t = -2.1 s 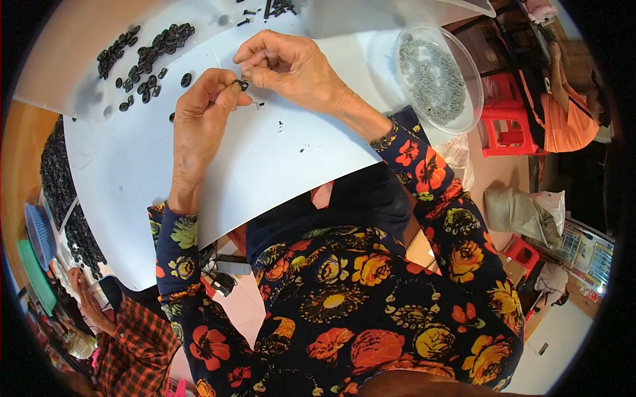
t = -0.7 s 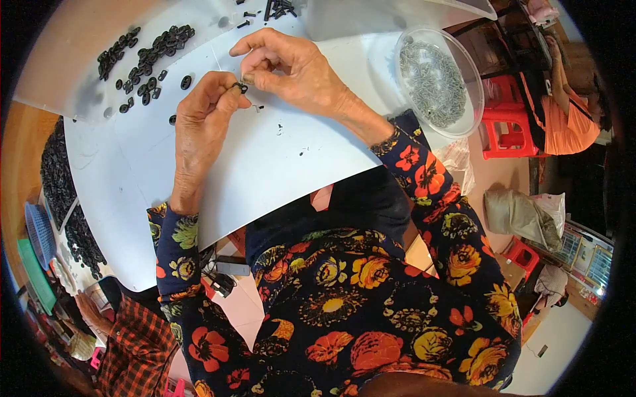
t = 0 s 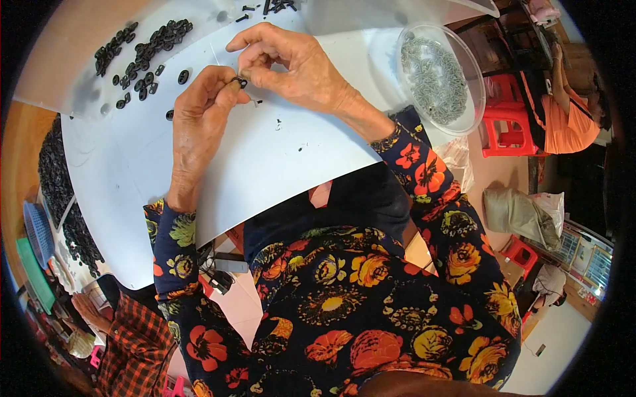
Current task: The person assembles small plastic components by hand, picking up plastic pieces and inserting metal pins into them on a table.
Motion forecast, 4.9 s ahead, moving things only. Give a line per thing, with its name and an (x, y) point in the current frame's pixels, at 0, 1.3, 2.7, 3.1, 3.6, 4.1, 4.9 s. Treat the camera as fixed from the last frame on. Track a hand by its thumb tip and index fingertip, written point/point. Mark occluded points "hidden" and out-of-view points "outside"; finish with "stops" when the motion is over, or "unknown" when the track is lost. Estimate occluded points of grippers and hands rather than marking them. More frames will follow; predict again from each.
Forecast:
small black plastic insert: (240, 82) (247, 83) (250, 82) (243, 70) (247, 63) (248, 62) (240, 67)
black oval plastic housing: (183, 76) (183, 76) (183, 76) (183, 76) (183, 76) (183, 76) (224, 71)
left hand: (234, 87)/(239, 81) (239, 85)/(244, 81) (245, 87)/(249, 82) (204, 73)/(204, 66) (195, 73)/(190, 71) (186, 76)/(177, 67) (209, 70)/(219, 63)
right hand: (248, 74)/(234, 52) (246, 70)/(239, 61) (245, 77)/(254, 79) (249, 74)/(254, 71) (251, 69)/(244, 59) (252, 68)/(245, 55) (243, 72)/(235, 62)

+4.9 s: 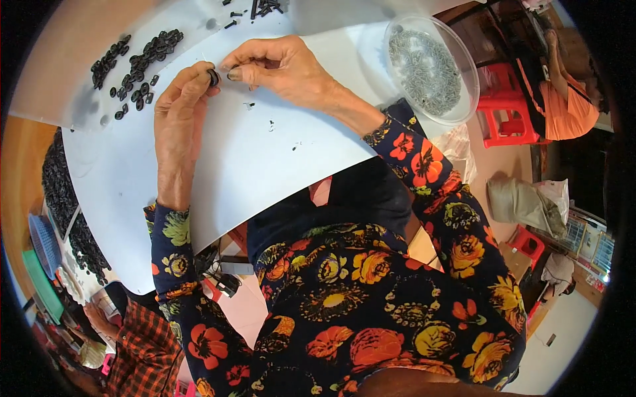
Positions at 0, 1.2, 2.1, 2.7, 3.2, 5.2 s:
black oval plastic housing: (213, 77) (216, 78) (220, 73) (224, 76) (230, 83) hidden
left hand: (201, 77)/(211, 70) (206, 75)/(212, 71) (211, 71)/(223, 84) (214, 74)/(224, 90) (219, 77)/(227, 95) (162, 100)/(165, 92)
right hand: (234, 77)/(225, 68) (233, 87)/(220, 67) (235, 78)/(222, 62) (234, 86)/(222, 65) (230, 105)/(231, 78) (258, 65)/(259, 58)

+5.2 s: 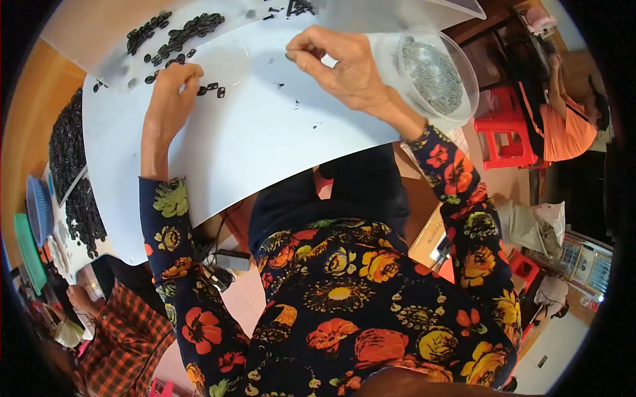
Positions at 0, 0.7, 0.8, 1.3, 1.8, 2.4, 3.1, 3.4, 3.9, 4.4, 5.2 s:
small black plastic insert: (213, 86) (213, 86) (213, 86) (217, 87) (238, 66) (245, 66) (243, 61) (243, 64) (222, 64) (235, 66) (250, 72)
left hand: (191, 76)/(195, 70) (199, 97)/(195, 93) (197, 100)/(194, 97) (211, 94)/(214, 86) (233, 72)/(243, 70) (232, 66)/(247, 72) (236, 69)/(241, 61) (237, 68)/(245, 65) (212, 66)/(219, 61) (225, 67)/(233, 66) (242, 76)/(249, 77)
right hand: (296, 52)/(298, 47) (264, 61)/(264, 60) (259, 61)/(260, 60) (245, 68)/(249, 65) (247, 69)/(246, 64) (250, 65)/(246, 60) (252, 60)/(244, 51) (257, 55)/(250, 49) (274, 63)/(271, 60) (277, 59)/(277, 56) (257, 66)/(246, 57)

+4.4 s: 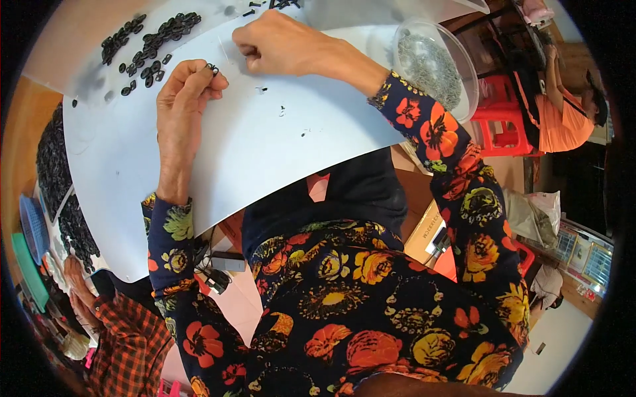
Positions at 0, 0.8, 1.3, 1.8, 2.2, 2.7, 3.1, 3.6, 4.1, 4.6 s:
small black plastic insert: (213, 69) (229, 76) (230, 73) (232, 73) (231, 74) (230, 72) (228, 63) (237, 57) (229, 72) (222, 82)
black oval plastic housing: (161, 138) (161, 138) (161, 138) (161, 138) (161, 138) (161, 138) (161, 138) (157, 136) (157, 141) (207, 70)
left hand: (203, 70)/(211, 68) (222, 78)/(229, 79) (225, 77)/(233, 76) (225, 76)/(231, 75) (228, 76)/(234, 76) (225, 74)/(232, 74) (221, 70)/(231, 70) (161, 139)/(155, 131) (161, 140)/(156, 134) (197, 76)/(201, 66)
right hand: (259, 57)/(258, 53) (237, 67)/(225, 57) (237, 67)/(230, 63) (230, 68)/(236, 71) (229, 67)/(237, 70) (231, 65)/(232, 67) (232, 62)/(233, 65) (239, 58)/(238, 57) (231, 69)/(231, 65) (230, 79)/(220, 67)

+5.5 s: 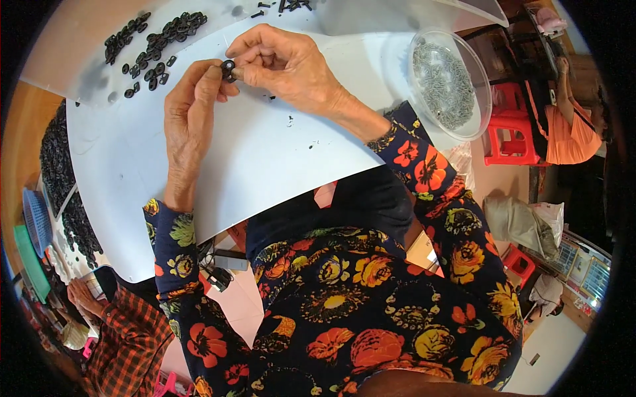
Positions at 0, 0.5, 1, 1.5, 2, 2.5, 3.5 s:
black oval plastic housing: (228, 67) (230, 69) (235, 75) (239, 77) (243, 79) (244, 75) hidden
left hand: (215, 70)/(227, 68) (219, 68)/(235, 79) (221, 67)/(240, 83) (226, 71)/(244, 84) (231, 72)/(242, 94) (215, 68)/(233, 92) (166, 69)/(184, 88)
right hand: (240, 72)/(232, 54) (241, 75)/(230, 58) (238, 93)/(231, 64) (239, 100)/(236, 68) (237, 102)/(241, 76) (239, 97)/(241, 78) (283, 92)/(279, 89)

